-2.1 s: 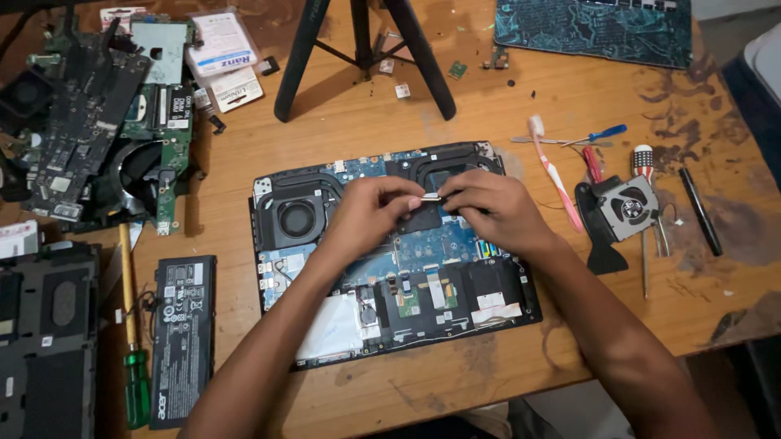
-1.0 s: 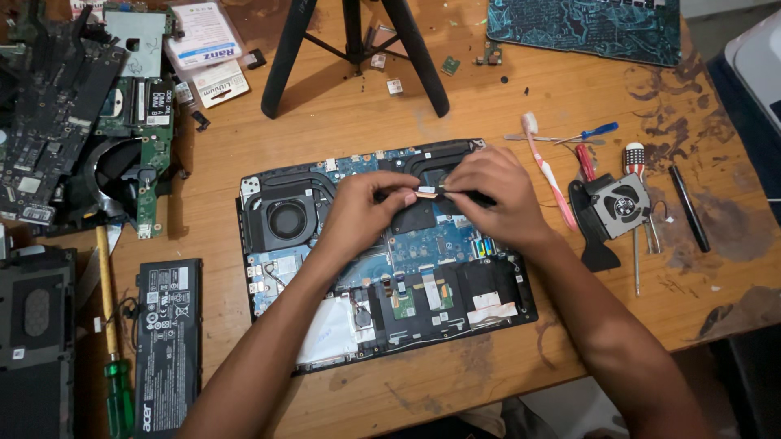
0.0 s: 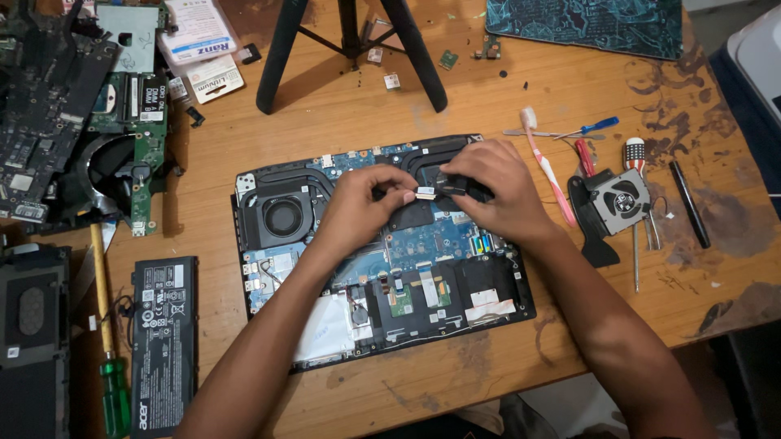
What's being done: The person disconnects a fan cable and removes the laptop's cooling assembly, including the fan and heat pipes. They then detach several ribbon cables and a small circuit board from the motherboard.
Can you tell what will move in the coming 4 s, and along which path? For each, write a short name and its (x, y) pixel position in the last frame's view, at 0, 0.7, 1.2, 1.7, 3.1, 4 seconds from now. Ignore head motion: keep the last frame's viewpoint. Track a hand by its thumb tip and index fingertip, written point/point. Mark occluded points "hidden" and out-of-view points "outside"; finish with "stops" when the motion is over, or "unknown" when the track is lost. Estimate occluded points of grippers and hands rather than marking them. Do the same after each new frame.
left hand: (414, 195)/(413, 188) (412, 197)/(411, 190) (414, 199)/(415, 187) (410, 193)/(410, 189) (406, 189)/(406, 195) (412, 190)/(417, 166)
right hand: (455, 198)/(449, 170) (445, 201)/(448, 188) (448, 199)/(451, 188) (443, 197)/(448, 184) (446, 193)/(447, 181) (441, 200)/(447, 188)

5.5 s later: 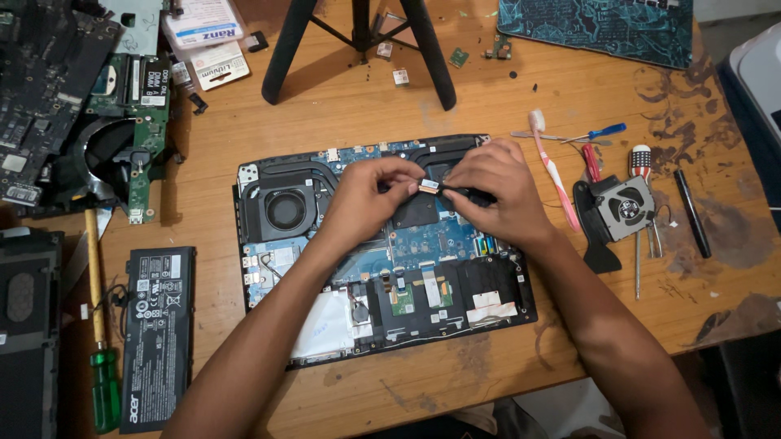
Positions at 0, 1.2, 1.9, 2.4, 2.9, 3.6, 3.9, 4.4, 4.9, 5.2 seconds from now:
black cable with silver connector: (431, 187) (435, 177) (438, 178) (461, 159) (463, 157) (463, 152) (464, 159) (453, 172) (455, 169) (462, 159)
left hand: (417, 187)/(419, 177) (485, 368)/(490, 351) (492, 364)/(490, 350) (509, 358)/(489, 351) (496, 359)/(487, 349) (501, 358)/(487, 351) (505, 357)/(487, 351) (492, 359)/(485, 350) (503, 357)/(488, 349) (492, 358)/(487, 350)
right hand: (447, 194)/(453, 186) (453, 187)/(456, 174) (454, 187)/(457, 178) (478, 164)/(477, 170) (482, 160)/(476, 170) (483, 157)/(477, 165) (483, 157)/(480, 170) (468, 170)/(473, 171) (472, 166)/(475, 175) (482, 159)/(482, 171)

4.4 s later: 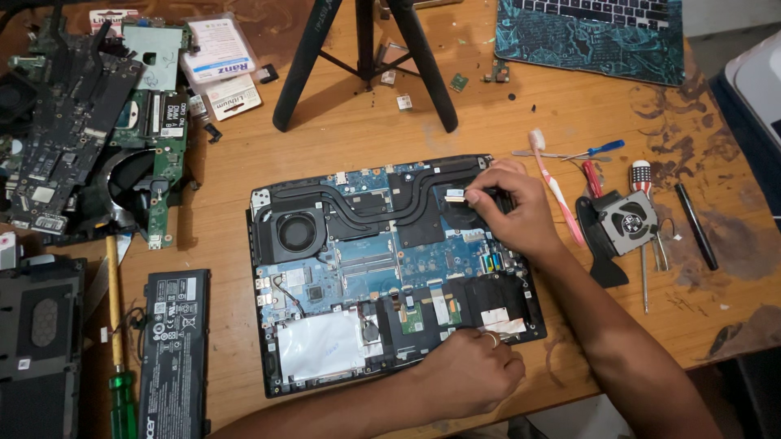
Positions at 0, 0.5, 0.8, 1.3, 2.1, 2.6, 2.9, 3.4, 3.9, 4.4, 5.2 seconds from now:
black cable with silver connector: (455, 195) (456, 192) (463, 183) (560, 114) hidden hidden hidden hidden hidden hidden hidden
left hand: (503, 381)/(495, 373) (513, 379)/(498, 372) (502, 381)/(497, 373) (509, 380)/(494, 373) (501, 382)/(494, 372) (442, 285)/(427, 261) (291, 236)/(274, 185) (292, 271)/(271, 186) (293, 268)/(268, 185) (291, 268)/(273, 184) (262, 205)/(261, 191)
right hand: (470, 193)/(474, 193) (473, 189)/(476, 197) (483, 182)/(484, 194) (565, 128)/(552, 114) (491, 177)/(489, 155) (478, 186)/(479, 162) (473, 184)/(475, 160) (475, 188)/(472, 158) (473, 186)/(471, 161) stops

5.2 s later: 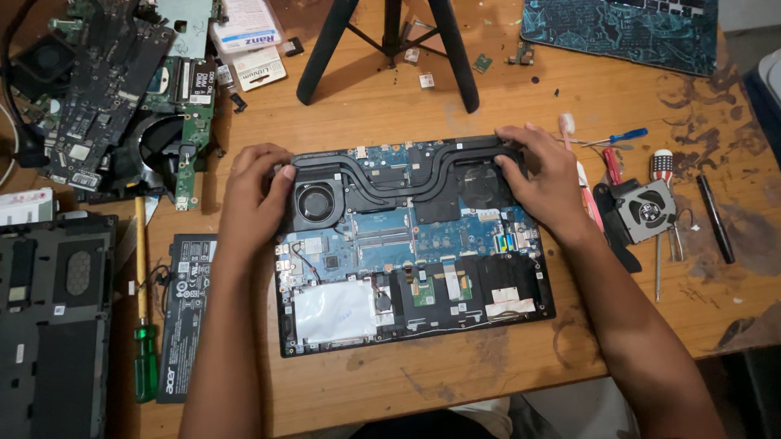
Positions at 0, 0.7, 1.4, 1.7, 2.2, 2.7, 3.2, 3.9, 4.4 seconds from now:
black cooling assembly with fan and heat pipes: (395, 193) (396, 192) (401, 194) (398, 197) (395, 199) (396, 197) (393, 181) (385, 169) (382, 170)
left hand: (289, 171)/(288, 158) (286, 165)/(285, 157) (294, 176)/(293, 161) (291, 175)/(290, 162) (268, 168)/(274, 158) (266, 164)/(270, 151) (194, 147)/(258, 140) (191, 155)/(244, 141) (205, 142)/(253, 129)
right hand: (498, 158)/(503, 133) (498, 161)/(501, 139) (513, 149)/(515, 128) (508, 158)/(517, 132) (549, 157)/(535, 146) (558, 153)/(542, 151) (540, 153)/(535, 142) (520, 149)/(513, 140) (510, 158)/(503, 141)

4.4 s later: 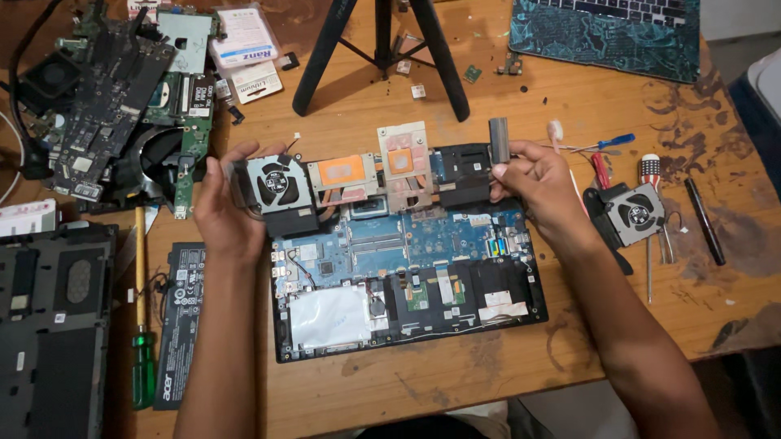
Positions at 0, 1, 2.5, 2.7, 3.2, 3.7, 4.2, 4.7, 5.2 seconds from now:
black cooling assembly with fan and heat pipes: (376, 183) (376, 184) (379, 182) (379, 183) (381, 181) (382, 179) (379, 183) (370, 192) (363, 203)
left hand: (207, 158)/(253, 145) (204, 167)/(250, 149) (202, 171)/(251, 147) (203, 170)/(251, 147) (206, 168)/(253, 146) (222, 171)/(253, 146) (225, 171)/(246, 142) (178, 166)/(231, 185) (170, 176)/(208, 209)
right hand: (499, 170)/(493, 153) (498, 170)/(495, 168) (501, 170)/(496, 165) (502, 171)/(496, 167) (502, 168)/(497, 164) (506, 166)/(499, 160) (500, 169)/(494, 168) (498, 178)/(495, 171) (508, 183)/(507, 177)

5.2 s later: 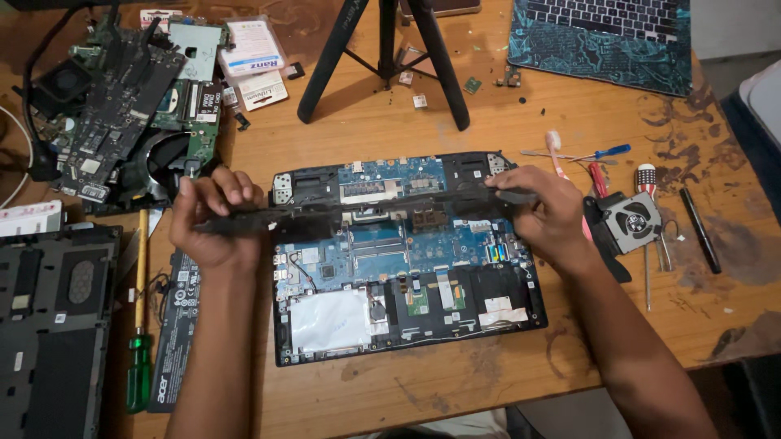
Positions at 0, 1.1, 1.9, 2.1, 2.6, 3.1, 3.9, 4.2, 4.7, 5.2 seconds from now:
black cooling assembly with fan and heat pipes: (366, 209) (367, 211) (366, 215) (364, 216) (368, 215) (369, 215) (370, 214) (370, 213) (367, 195) (372, 181)
left hand: (180, 181)/(215, 214) (157, 182)/(198, 221) (126, 198)/(199, 217) (128, 199)/(201, 211) (131, 196)/(206, 203) (141, 191)/(206, 211) (138, 190)/(204, 210) (139, 189)/(205, 209) (139, 191)/(213, 184) (208, 173)/(234, 165)
right hand: (507, 191)/(506, 184) (488, 199)/(498, 191) (492, 202)/(496, 194) (500, 200)/(503, 192) (503, 198)/(507, 192) (498, 194)/(504, 187) (493, 196)/(504, 186) (495, 191)/(502, 185) (507, 181)/(499, 174) (502, 180)/(499, 170)

